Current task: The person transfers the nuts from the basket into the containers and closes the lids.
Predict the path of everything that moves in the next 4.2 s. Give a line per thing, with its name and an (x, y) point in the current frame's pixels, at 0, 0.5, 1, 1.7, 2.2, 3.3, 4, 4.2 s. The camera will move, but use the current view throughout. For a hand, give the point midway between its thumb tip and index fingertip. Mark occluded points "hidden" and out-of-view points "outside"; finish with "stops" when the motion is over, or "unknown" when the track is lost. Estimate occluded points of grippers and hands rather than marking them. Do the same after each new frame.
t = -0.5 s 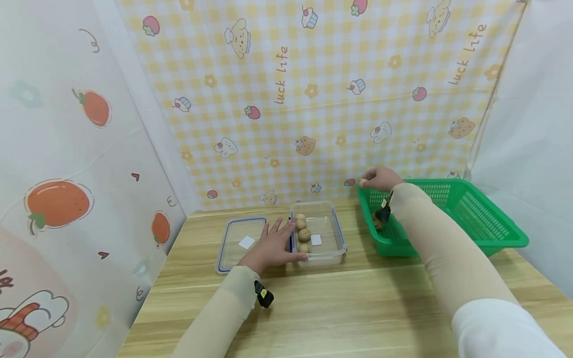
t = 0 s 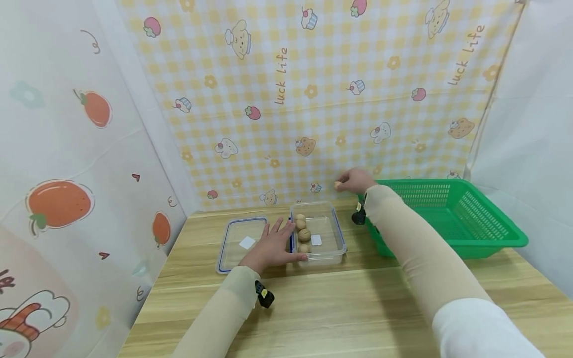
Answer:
light brown walnut: (338, 185) (316, 199) (310, 203) (309, 215) (309, 217) stops
right hand: (334, 187) (312, 202) (306, 203) (306, 216) (306, 219) (339, 177) (373, 199) (376, 206)

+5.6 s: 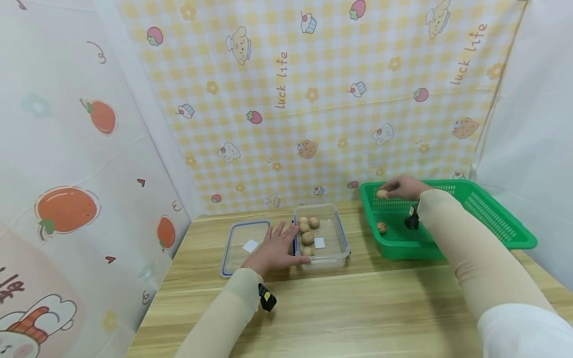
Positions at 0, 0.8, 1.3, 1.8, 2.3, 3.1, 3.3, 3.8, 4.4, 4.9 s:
light brown walnut: (381, 194) (345, 188) (330, 196) (323, 206) (322, 214) (323, 226) stops
right hand: (379, 194) (342, 187) (328, 195) (320, 205) (321, 212) (336, 182) (356, 180) (377, 210) (379, 226) (380, 225)

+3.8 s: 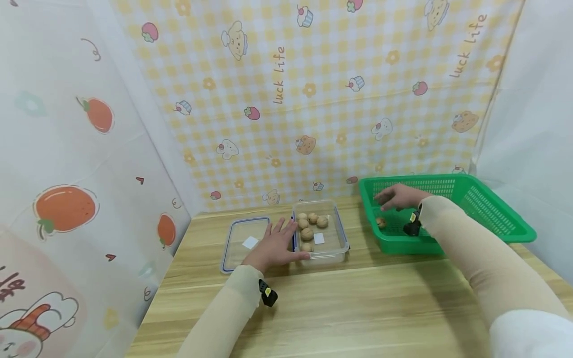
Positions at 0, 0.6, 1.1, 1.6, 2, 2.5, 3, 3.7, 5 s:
darker brown walnut: (381, 222) (381, 222) (381, 219) (379, 201) (369, 194) (345, 196) (330, 203) (318, 216) (318, 232)
right hand: (376, 205) (378, 221) (379, 221) (378, 204) (366, 195) (344, 196) (328, 205) (314, 217) (307, 211)

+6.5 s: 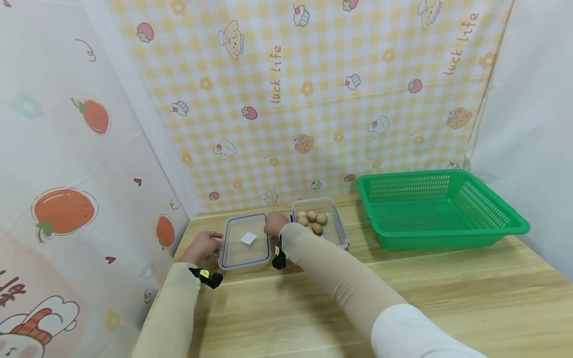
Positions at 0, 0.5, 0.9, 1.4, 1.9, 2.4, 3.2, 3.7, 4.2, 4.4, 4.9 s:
clear plastic lid with blue rim: (245, 241) (259, 224) (287, 215) (309, 212) (311, 209) (310, 193) (312, 185) (316, 212) (317, 221) stops
left hand: (219, 243) (230, 227) (255, 213) (276, 207) (279, 202) (276, 186) (295, 193) (301, 224) (300, 234) (301, 235) unknown
right hand: (265, 233) (279, 218) (304, 206) (326, 199) (331, 195) (335, 180) (322, 192) (324, 224) (325, 231) stops

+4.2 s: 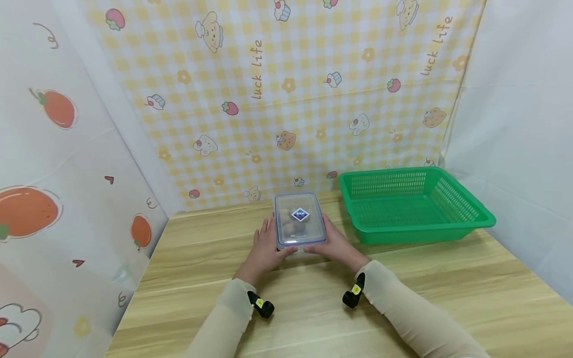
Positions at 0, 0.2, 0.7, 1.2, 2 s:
right hand: (307, 229) (307, 230) (305, 229) (316, 218) (323, 214)

